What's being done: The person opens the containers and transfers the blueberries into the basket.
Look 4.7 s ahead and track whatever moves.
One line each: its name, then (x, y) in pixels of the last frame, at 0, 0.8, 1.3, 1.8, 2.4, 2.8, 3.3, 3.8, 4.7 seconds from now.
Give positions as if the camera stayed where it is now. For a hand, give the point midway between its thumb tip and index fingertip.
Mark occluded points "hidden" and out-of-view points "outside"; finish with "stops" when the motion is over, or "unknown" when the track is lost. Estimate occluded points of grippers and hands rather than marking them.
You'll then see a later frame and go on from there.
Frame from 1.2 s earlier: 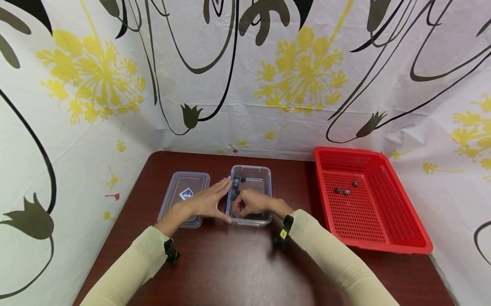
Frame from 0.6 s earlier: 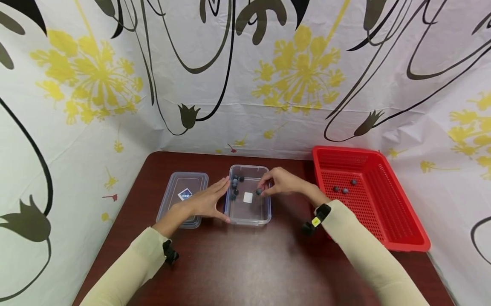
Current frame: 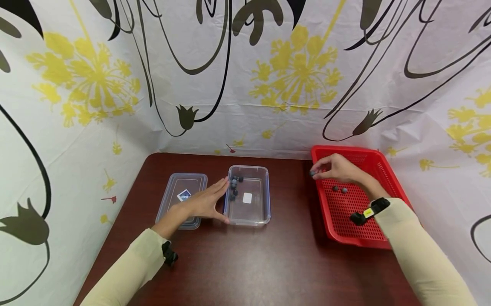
blueberry: (313, 173) (348, 184) (351, 190) stops
blueberry: (233, 198) (233, 198) (233, 198) (233, 198) (233, 198) (233, 198) (233, 198) (234, 197) (246, 191)
right hand: (317, 176) (355, 185) (357, 190) (336, 174) (281, 181) (252, 190) (242, 196) (238, 199) (252, 191)

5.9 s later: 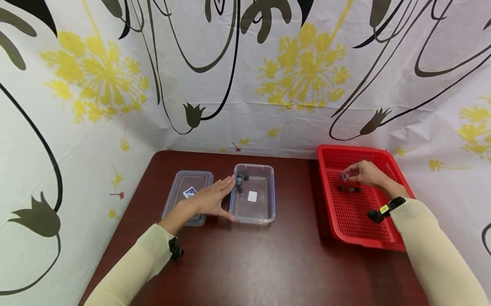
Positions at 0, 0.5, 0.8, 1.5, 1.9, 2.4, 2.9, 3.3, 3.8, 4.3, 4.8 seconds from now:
blueberry: (240, 190) (240, 190) (240, 190) (240, 190) (240, 190) (240, 190) (240, 190) (242, 190) (242, 189) (252, 177) (284, 165)
right hand: (349, 178) (352, 185) (352, 181) (323, 165) (286, 169) (256, 182) (248, 190) (247, 192) (246, 191) (258, 179) (289, 168)

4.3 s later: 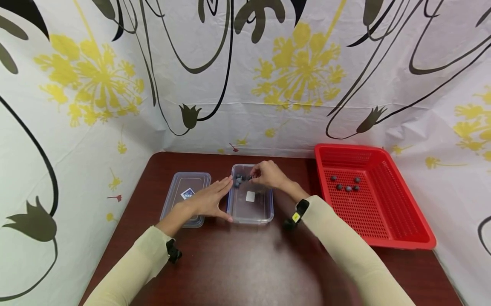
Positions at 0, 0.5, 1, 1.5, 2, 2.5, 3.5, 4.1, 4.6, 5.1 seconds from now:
blueberry: (249, 178) (281, 165) (320, 161) (341, 172) (339, 181) stops
right hand: (255, 179) (286, 167) (324, 164) (346, 173) (348, 180) (336, 164) (257, 177) (246, 185) (243, 186) (242, 188)

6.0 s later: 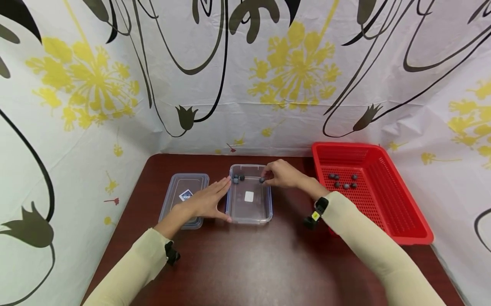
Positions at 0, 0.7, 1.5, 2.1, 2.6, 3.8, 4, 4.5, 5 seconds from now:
blueberry: (262, 180) (318, 164) (345, 176) (346, 182) stops
right hand: (268, 182) (323, 165) (350, 178) (338, 166) (304, 163) (245, 179) (244, 180) stops

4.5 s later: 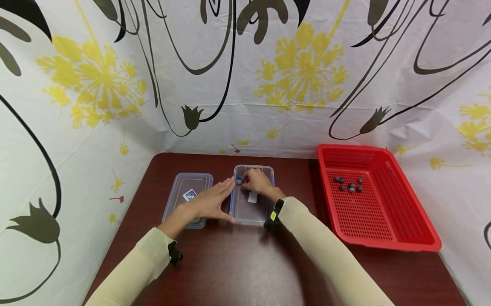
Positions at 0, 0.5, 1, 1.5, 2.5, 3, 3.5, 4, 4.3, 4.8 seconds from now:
blueberry: (239, 182) (240, 182) (245, 178) (269, 173) (348, 171) (356, 180) (365, 185) stops
right hand: (246, 184) (246, 183) (249, 178) (274, 174) (352, 172) (362, 182) (355, 171) (313, 161) (288, 165) (256, 174)

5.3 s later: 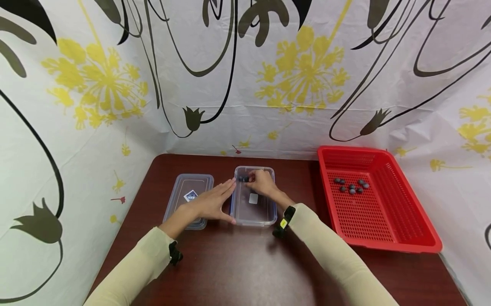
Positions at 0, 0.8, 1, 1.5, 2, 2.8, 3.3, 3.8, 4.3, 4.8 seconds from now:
blueberry: (246, 179) (245, 180) (246, 180) (245, 181) (251, 172) (283, 165) (319, 160) (348, 171) (356, 181) (356, 184)
right hand: (251, 181) (251, 182) (251, 182) (252, 182) (253, 176) (288, 167) (325, 162) (354, 172) (363, 182) (363, 180)

